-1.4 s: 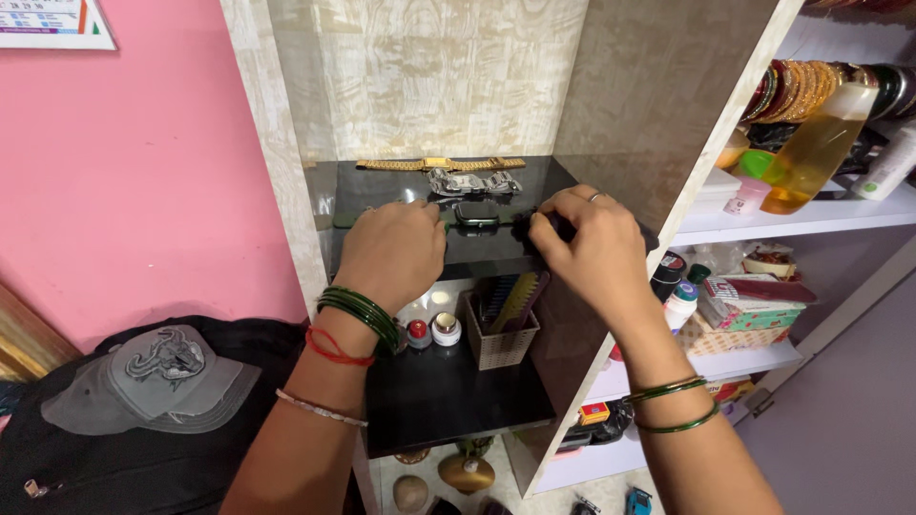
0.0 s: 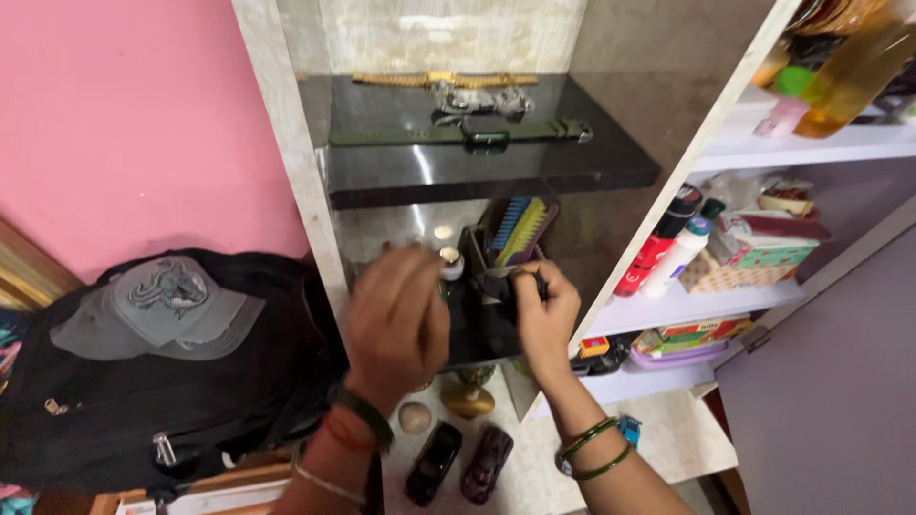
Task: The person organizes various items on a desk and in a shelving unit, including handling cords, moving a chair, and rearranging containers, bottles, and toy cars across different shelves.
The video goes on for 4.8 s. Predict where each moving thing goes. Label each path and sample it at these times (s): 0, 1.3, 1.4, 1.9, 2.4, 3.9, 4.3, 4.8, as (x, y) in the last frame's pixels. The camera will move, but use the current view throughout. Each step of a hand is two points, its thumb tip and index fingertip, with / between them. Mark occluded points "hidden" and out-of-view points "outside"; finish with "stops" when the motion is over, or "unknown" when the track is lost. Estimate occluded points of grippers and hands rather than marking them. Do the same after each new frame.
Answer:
dark cleaning cloth: (499, 300) hidden hidden hidden (401, 315) (503, 353) (489, 486) (458, 453)
black toy car: (434, 462) (434, 462) (434, 462) (434, 462) (434, 462) (434, 462) (443, 452) (407, 511)
left hand: (433, 289)/(436, 263) (411, 340)/(386, 308) (420, 340)/(397, 305) (409, 330)/(394, 300) (419, 359)/(397, 324) (424, 372)/(414, 347) (450, 474)/(427, 442) outside
right hand: (523, 272)/(516, 277) (393, 348)/(384, 325) (419, 372)/(406, 351) (434, 358)/(434, 322) (401, 330)/(405, 302) (503, 388)/(494, 367) (507, 465)/(502, 447) (460, 453)/(465, 434)

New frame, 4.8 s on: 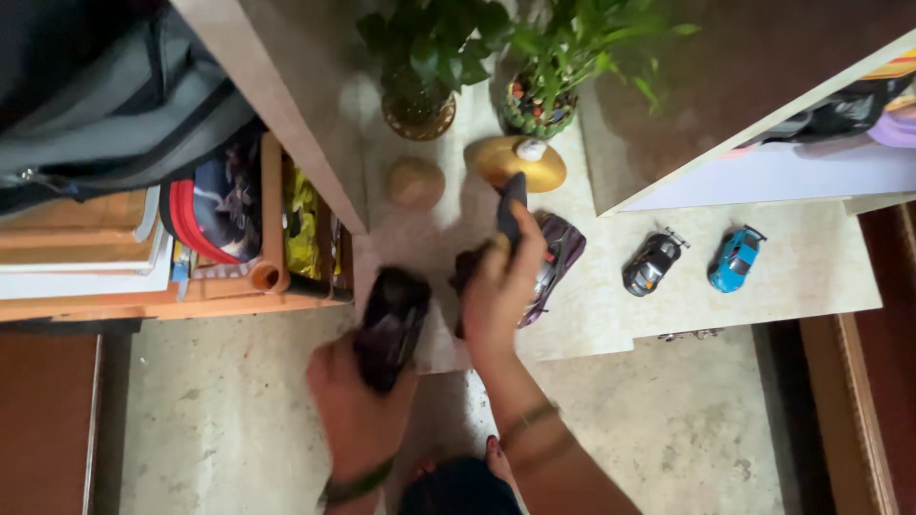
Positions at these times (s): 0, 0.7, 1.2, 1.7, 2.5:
dark cleaning cloth: (494, 243) (373, 316) (426, 268) (435, 372) (562, 377)
black toy car: (391, 326) (316, 382) (343, 327) (420, 278) (450, 246)
left hand: (410, 372)/(356, 331) (345, 417)/(282, 389) (365, 367)/(307, 333) (427, 320)/(388, 282) (458, 289)/(418, 237)
right hand: (498, 244)/(511, 212) (397, 325)/(384, 307) (436, 314)/(422, 286) (471, 360)/(450, 347) (600, 352)/(592, 330)

